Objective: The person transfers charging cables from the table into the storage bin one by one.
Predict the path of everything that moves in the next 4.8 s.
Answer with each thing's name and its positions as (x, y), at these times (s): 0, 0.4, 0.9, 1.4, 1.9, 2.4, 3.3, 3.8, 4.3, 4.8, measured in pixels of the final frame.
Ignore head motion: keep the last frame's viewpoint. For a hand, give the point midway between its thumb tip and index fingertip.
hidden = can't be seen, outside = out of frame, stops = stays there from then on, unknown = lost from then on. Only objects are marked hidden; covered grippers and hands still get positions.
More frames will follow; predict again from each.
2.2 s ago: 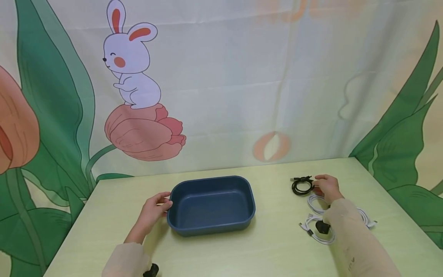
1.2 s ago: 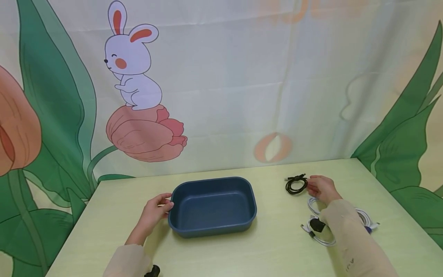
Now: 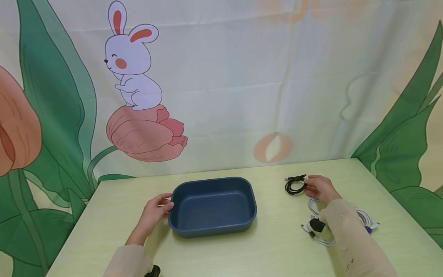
coiled black charging cable: (296, 185) (296, 185) (296, 186) (296, 185) (295, 184) (296, 183) (290, 180) (288, 180) (282, 178) (279, 178)
right hand: (293, 174) (291, 176) (291, 177) (289, 176) (289, 176) (290, 176) (286, 172) (283, 173) (278, 171) (274, 170)

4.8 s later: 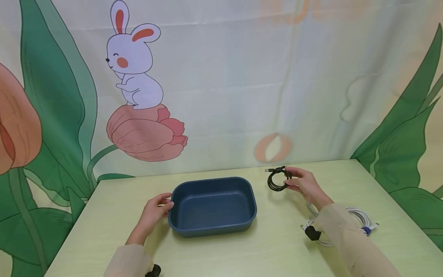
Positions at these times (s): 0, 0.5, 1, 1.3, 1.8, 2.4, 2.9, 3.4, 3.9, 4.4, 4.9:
coiled black charging cable: (278, 178) (274, 179) (267, 180) (264, 181) (259, 185) (252, 190) (248, 194) (245, 198) (241, 201) (240, 204) (240, 206)
right hand: (273, 171) (269, 171) (263, 171) (260, 172) (255, 175) (249, 179) (245, 183) (241, 185) (238, 187) (236, 189) (234, 191)

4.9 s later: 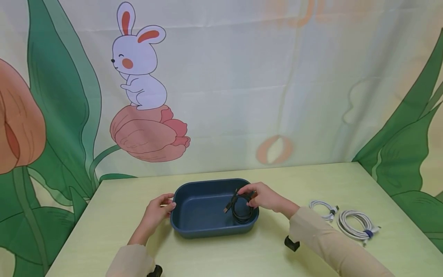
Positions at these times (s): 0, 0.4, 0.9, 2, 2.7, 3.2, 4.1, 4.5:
right hand: (236, 192) (234, 194) (232, 195) (231, 199) (231, 200) (231, 200) (223, 197) (221, 195)

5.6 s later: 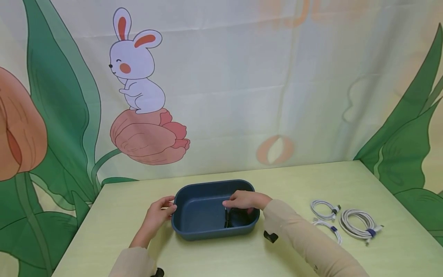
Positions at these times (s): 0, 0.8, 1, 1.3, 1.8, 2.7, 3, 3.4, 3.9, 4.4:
right hand: (220, 197) (226, 196) (227, 195) (228, 194) (236, 190) (257, 189) (263, 189) (270, 187) (278, 184) (284, 184)

